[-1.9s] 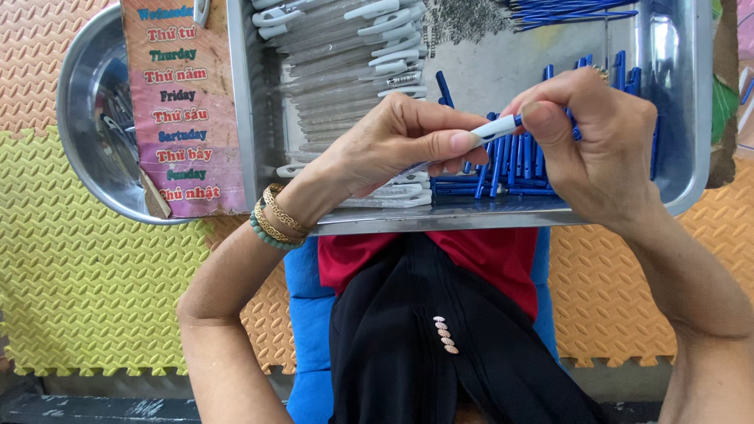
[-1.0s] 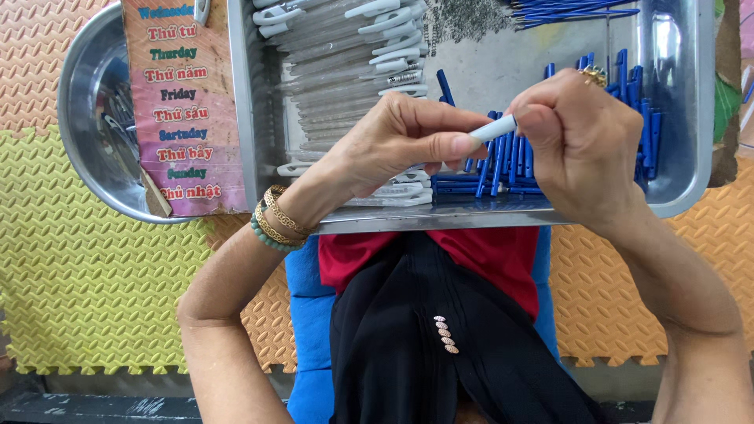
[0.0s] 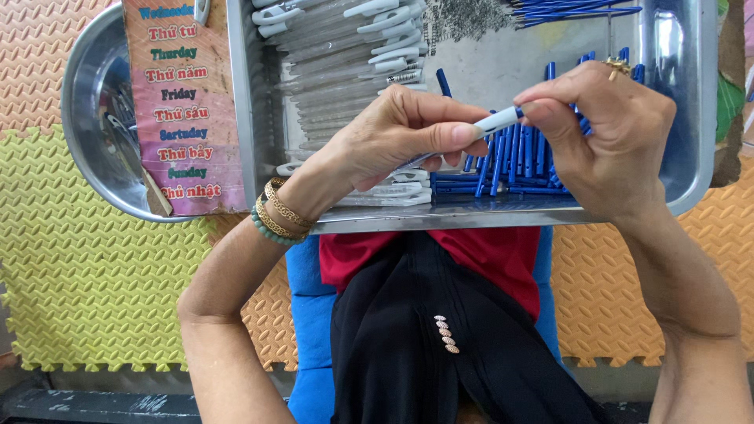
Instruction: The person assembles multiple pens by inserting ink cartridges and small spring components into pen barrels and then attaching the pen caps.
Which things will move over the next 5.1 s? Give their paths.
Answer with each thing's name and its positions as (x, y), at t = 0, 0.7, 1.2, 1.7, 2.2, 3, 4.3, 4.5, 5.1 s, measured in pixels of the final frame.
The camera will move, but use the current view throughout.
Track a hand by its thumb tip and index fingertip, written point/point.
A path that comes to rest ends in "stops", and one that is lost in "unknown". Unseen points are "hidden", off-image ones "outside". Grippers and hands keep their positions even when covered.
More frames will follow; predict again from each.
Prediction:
clear pen with white clip and blue button: (459, 139) (458, 136) (467, 136) (468, 152) (465, 141) (68, 85) hidden hidden hidden
thin blue ink cartridge: hidden hidden hidden hidden hidden hidden (567, 38) (547, 55) (520, 82)
left hand: (468, 137)/(497, 121) (470, 131)/(497, 116) (481, 137)/(511, 123) (483, 153)/(511, 141) (482, 135)/(510, 121) (67, 52)/(61, 34) (445, 6)/outside outside (482, 15)/(503, 3)
right hand: (533, 103)/(526, 100) (547, 106)/(545, 87) (546, 108)/(552, 85) (538, 135)/(543, 116) (548, 131)/(539, 102) (490, 115)/(489, 85) (588, 49)/(580, 28) (559, 81)/(555, 53) (532, 104)/(532, 80)

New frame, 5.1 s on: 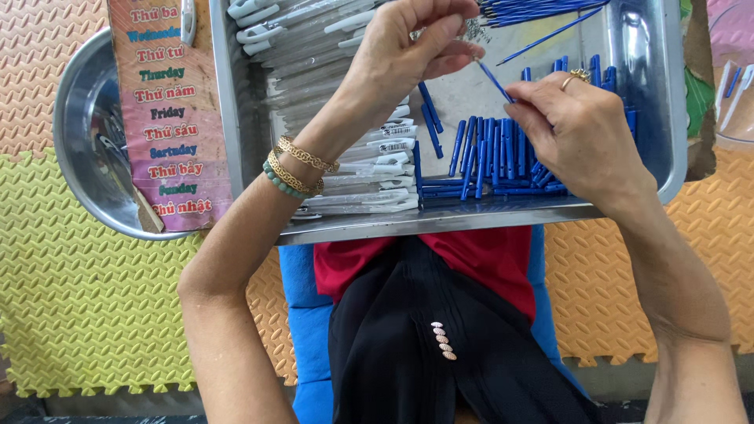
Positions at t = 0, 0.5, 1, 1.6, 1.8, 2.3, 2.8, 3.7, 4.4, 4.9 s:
thin blue ink cartridge: (500, 87) (501, 84) (428, 153) (435, 163) (438, 161) (538, 119) (538, 125) hidden hidden hidden
clear pen barrel with white clip: hidden hidden hidden hidden (305, 189) (445, 124) (443, 138) (408, 132) (382, 104) (410, 120)
blue pen plunger cap: hidden hidden hidden hidden hidden hidden hidden hidden (444, 84) (496, 99)
left hand: (457, 26)/(477, 14) (469, 46)/(487, 35) (367, 171)/(366, 147) (318, 219)/(320, 210) (311, 197)/(319, 179) (453, 127)/(487, 90) (464, 159)/(505, 111) (429, 147)/(460, 81) (405, 107)/(422, 52) (466, 126)/(464, 121)
right hand: (512, 108)/(511, 85) (511, 104)/(510, 85) (443, 167)/(428, 148) (450, 174)/(431, 154) (455, 175)/(436, 155) (584, 140)/(557, 122) (617, 134)/(564, 115) (559, 97)/(575, 34) (458, 109)/(454, 99) (489, 105)/(486, 90)

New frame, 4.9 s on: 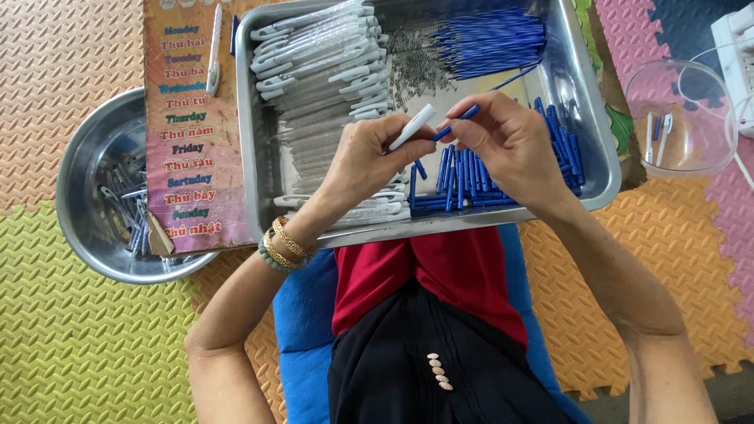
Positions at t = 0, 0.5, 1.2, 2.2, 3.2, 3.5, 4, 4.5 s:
clear pen barrel with white clip: (392, 145) (408, 154) (410, 154) (413, 149) (419, 156) stops
blue pen plunger cap: (456, 122) (517, 100) (504, 109) (506, 111) (498, 131) (494, 132) (500, 131) (504, 130)
left hand: (436, 146)/(435, 144) (443, 158)/(450, 131) (439, 160)/(456, 121) (436, 159)/(449, 128) (447, 168)/(461, 139) stops
right hand: (451, 126)/(448, 117) (532, 88)/(531, 84) (517, 96)/(517, 95) (522, 96)/(520, 97) (500, 123)/(517, 111) (491, 124)/(511, 116) (498, 125)/(527, 112) (505, 121)/(524, 112)

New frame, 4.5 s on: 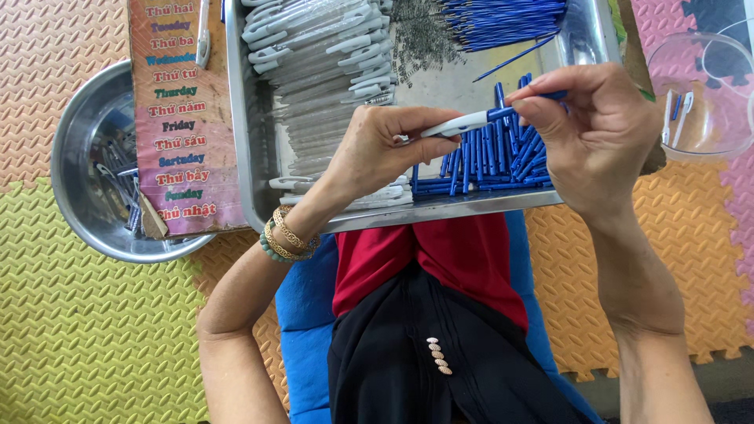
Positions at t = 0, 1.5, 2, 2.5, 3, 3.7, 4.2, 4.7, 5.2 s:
clear pen barrel with white clip: (424, 134) (422, 135) (422, 129) (426, 126) (428, 121) (427, 134) (436, 132) (426, 129) (433, 147)
blue pen plunger cap: (518, 107) (514, 107) (508, 101) (495, 102) (479, 98) (484, 120) (487, 111) (479, 105) hidden
left hand: (454, 146)/(466, 118) (450, 146)/(461, 119) (447, 139)/(461, 114) (453, 137)/(464, 105) (447, 131)/(455, 97) (444, 146)/(454, 115) (443, 139)/(456, 117) (433, 128)/(454, 125) (443, 148)/(462, 142)
right hand: (521, 96)/(542, 87) (511, 103)/(542, 82) (511, 93)/(534, 76) (527, 83)/(528, 63) (485, 118)/(478, 95) (495, 107)/(493, 120) (498, 111)/(489, 104) (490, 107)/(475, 82) (482, 124)/(490, 139)

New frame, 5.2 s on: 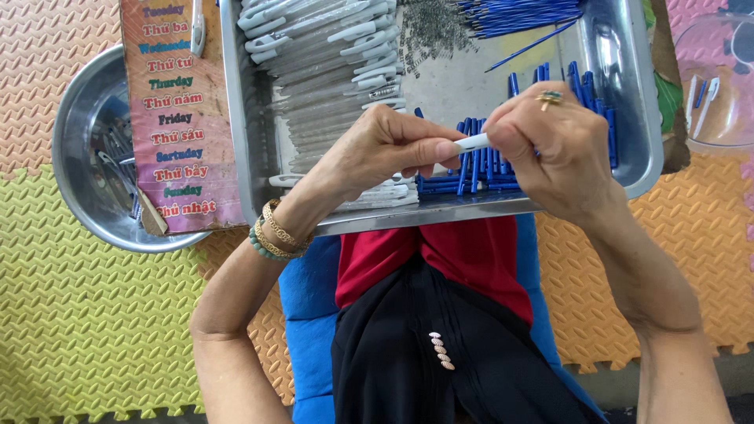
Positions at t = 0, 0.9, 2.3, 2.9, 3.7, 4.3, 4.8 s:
clear pen barrel with white clip: (441, 150) (445, 145) (445, 147) (486, 89) (473, 98) (478, 97) (486, 101)
blue pen plunger cap: hidden hidden hidden hidden (496, 63) (505, 68) (522, 57)
left hand: (451, 152)/(472, 144) (447, 172)/(473, 132) (449, 141)/(469, 151) (497, 93)/(511, 65) (482, 111)/(486, 92) (479, 112)/(480, 104) (487, 120)/(497, 100)
right hand: (495, 127)/(503, 141) (508, 119)/(509, 115) (501, 123)/(499, 113) (522, 52)/(525, 50) (492, 61)/(500, 46) (461, 108)/(477, 78) (503, 66)/(509, 46)

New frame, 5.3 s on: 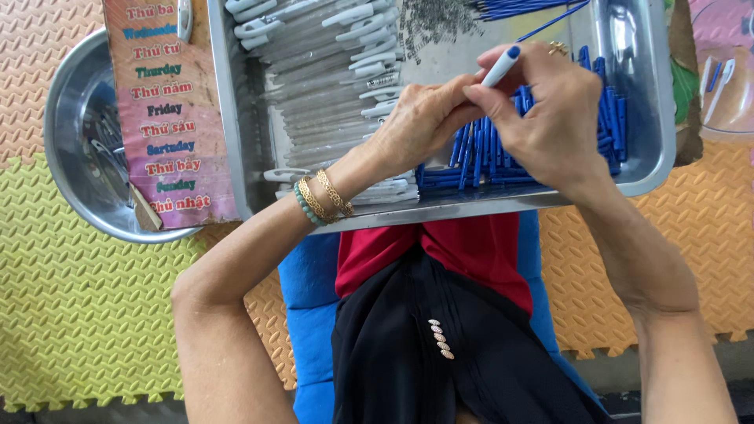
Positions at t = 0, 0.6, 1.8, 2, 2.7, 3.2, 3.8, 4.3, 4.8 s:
clear pen barrel with white clip: (484, 86) (493, 99) (500, 96) (497, 94) (481, 87) (489, 77) (504, 94) (486, 98) (474, 107)
left hand: (483, 107)/(488, 90) (493, 120)/(512, 95) (503, 109)/(512, 81) (506, 103)/(508, 82) (486, 100)/(482, 89) (488, 95)/(482, 87) (498, 113)/(529, 68) (480, 120)/(508, 76) (477, 125)/(502, 88)
right hand: (465, 87)/(483, 65) (552, 48)/(559, 48) (574, 45)/(578, 44) (532, 62)/(528, 54) (483, 65)/(488, 50) (472, 77)/(489, 59) (601, 23)/(594, 29) (588, 54)/(589, 45) (563, 75)/(562, 70)

